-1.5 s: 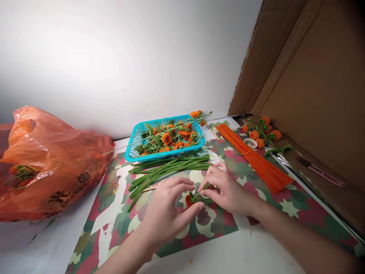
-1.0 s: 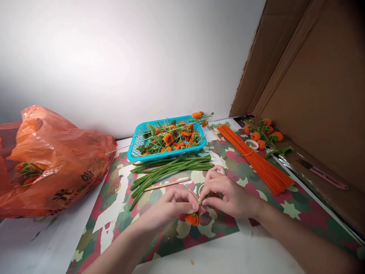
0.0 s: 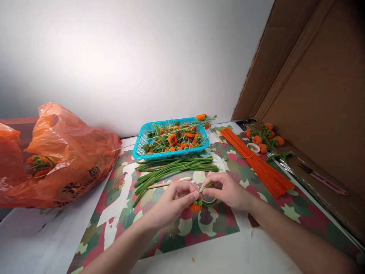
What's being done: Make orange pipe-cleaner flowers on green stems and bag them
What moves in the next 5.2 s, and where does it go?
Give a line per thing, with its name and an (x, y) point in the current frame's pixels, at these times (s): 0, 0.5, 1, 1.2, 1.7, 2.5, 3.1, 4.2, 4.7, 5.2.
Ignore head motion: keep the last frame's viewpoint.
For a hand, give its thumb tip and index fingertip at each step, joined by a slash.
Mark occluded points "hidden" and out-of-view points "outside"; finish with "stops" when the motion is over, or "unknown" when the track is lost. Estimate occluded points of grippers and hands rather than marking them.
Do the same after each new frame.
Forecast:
orange pipe-cleaner flower with green stem: (196, 207) (191, 200) (187, 199) (193, 207) (194, 215) (186, 220) hidden (185, 221) (180, 228) (179, 231)
green floral tape roll: (209, 196) (209, 197) (207, 197) (207, 195) (205, 191) (203, 194) (205, 199) (202, 199) stops
left hand: (202, 193)/(200, 205) (203, 195)/(201, 193) (195, 191)/(195, 200) (199, 194)/(198, 206) (206, 203)/(202, 208) (203, 205)/(202, 220) (189, 192)/(192, 201) (201, 206)/(195, 210) (202, 210)/(197, 226) (203, 211)/(199, 228)
right hand: (202, 192)/(200, 194) (201, 188)/(202, 193) (201, 189)/(196, 189) (202, 193)/(200, 194) (203, 198)/(206, 200) (202, 201)/(203, 204) (199, 191)/(198, 193) (199, 196)/(198, 200) (198, 202)/(199, 208) (200, 203)/(199, 207)

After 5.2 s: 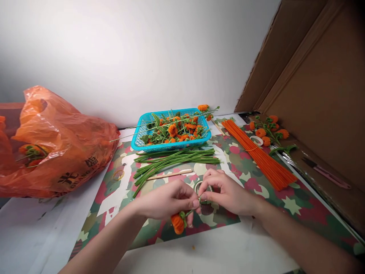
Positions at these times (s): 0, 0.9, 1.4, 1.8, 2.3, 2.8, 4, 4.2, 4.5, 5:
orange pipe-cleaner flower with green stem: (180, 221) hidden hidden hidden hidden (184, 195) (172, 172) (171, 175) (170, 179) (161, 181)
green floral tape roll: (202, 190) (201, 189) (203, 191) (203, 188) (203, 184) (203, 179) stops
left hand: (204, 202)/(200, 219) (197, 202)/(189, 217) (189, 190)/(185, 199) (191, 181)/(188, 190) (180, 169)/(174, 183) (178, 176)/(186, 184) (151, 176)/(152, 175) (151, 181)/(152, 185) (161, 185)/(163, 180) (154, 184)/(157, 186)
right hand: (201, 194)/(200, 199) (201, 196)/(201, 202) (198, 189)/(198, 198) (201, 180)/(199, 188) (197, 178)/(195, 184) (200, 182)/(191, 174) (169, 178)/(167, 168) (174, 176)/(163, 175) (172, 182)/(157, 183) (168, 192)/(163, 169)

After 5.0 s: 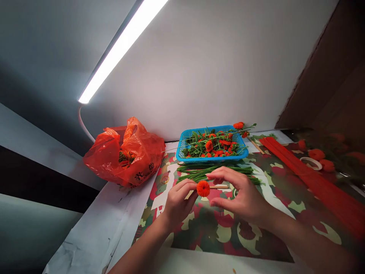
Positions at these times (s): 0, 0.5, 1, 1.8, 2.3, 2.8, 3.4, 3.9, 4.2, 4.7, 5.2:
orange pipe-cleaner flower with green stem: (203, 189) (206, 192) (122, 162) hidden hidden hidden hidden hidden hidden hidden hidden
large banded bundle of orange pipe cleaners: (308, 176) (308, 176) (308, 176) (308, 176) (308, 176) (308, 176) (308, 176) (306, 170) (307, 151) (250, 159) (246, 179)
left hand: (197, 190)/(200, 193) (200, 194)/(204, 195) (120, 164)/(119, 167) (232, 187)/(232, 189) (259, 219)/(254, 218) (242, 203)/(238, 201) (206, 172)/(211, 172) (219, 175)/(223, 174) (262, 177)/(257, 163) (250, 178)/(243, 174) (257, 192)/(251, 194)
right hand: (211, 200)/(207, 179) (207, 198)/(203, 190) (216, 187)/(207, 169) (194, 258)/(183, 264) (190, 272)/(196, 247) (204, 269)/(192, 244) (276, 134)/(273, 135) (288, 164)/(290, 159) (294, 130)/(288, 133) (251, 142)/(250, 141) (245, 146)/(249, 164)

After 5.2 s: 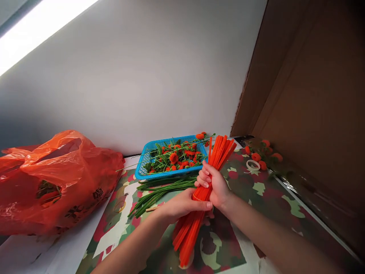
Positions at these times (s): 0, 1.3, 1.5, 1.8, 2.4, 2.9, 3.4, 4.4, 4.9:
large banded bundle of orange pipe cleaners: (202, 194) (191, 173) (192, 174) (192, 177) (241, 167) (245, 168) stops
smaller loose bunch of orange pipe cleaners: hidden (212, 166) (218, 162) (279, 134) (308, 128) (216, 176) (174, 184) (174, 184) (168, 183)
left hand: (214, 205)/(211, 206) (199, 179)/(195, 189) (200, 180)/(196, 190) (199, 180)/(193, 194) (258, 167)/(255, 169) (219, 182)/(212, 194) (165, 190)/(166, 184) (159, 188)/(162, 187) (189, 216)/(181, 236)
right hand: (203, 159)/(208, 175) (220, 141)/(220, 154) (233, 132)/(231, 146) (293, 114)/(292, 126) (318, 102)/(324, 111) (215, 146)/(212, 150) (215, 148)/(214, 145) (213, 151)/(211, 150) (194, 165)/(193, 175)

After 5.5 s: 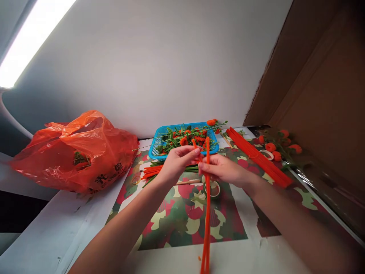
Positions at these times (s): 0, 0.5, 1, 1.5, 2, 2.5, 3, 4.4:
orange pipe cleaner: (205, 205) (141, 157) (146, 187) (147, 193) (154, 182) (154, 184) (155, 186) (153, 189)
orange pipe cleaner: (208, 205) (273, 155) (234, 182) (232, 184) (224, 190) (229, 163) (232, 170) (231, 182)
left hand: (202, 151)/(201, 154) (163, 134)/(166, 135) (187, 162)/(186, 163) (190, 168)/(188, 173) (190, 175)/(190, 180) (191, 175)/(188, 182) (189, 174)/(189, 175) (189, 176)/(191, 178)
right hand: (195, 165)/(200, 176) (268, 106)/(247, 111) (194, 166)/(196, 176) (192, 170)/(199, 180) (193, 172)/(198, 184) (197, 174)/(204, 181) (197, 173)/(203, 183) (191, 172)/(196, 183)

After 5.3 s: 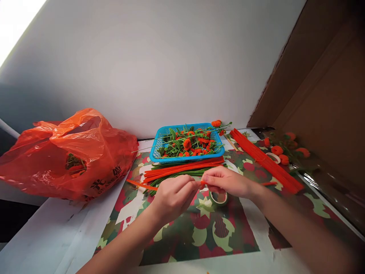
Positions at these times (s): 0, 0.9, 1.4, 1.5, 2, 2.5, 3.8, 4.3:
orange pipe cleaner: (161, 190) (155, 190) (152, 208) (167, 206) (160, 190) (153, 206) (149, 199) (153, 204)
orange pipe cleaner: (242, 186) (231, 196) (247, 183) (239, 171) (245, 181) (240, 175) (238, 177) (235, 160)
left hand: (196, 187)/(199, 188) (194, 191)/(199, 191) (197, 178)/(194, 184) (198, 180)/(193, 189) (196, 181)/(197, 180) (198, 180)/(195, 192) (192, 182)/(194, 185) (197, 184)/(194, 191)
right hand: (200, 179)/(209, 191) (201, 181)/(203, 188) (203, 176)/(202, 182) (206, 182)/(200, 188) (203, 175)/(205, 182) (202, 180)/(202, 185) (200, 182)/(201, 188) (208, 180)/(204, 187)

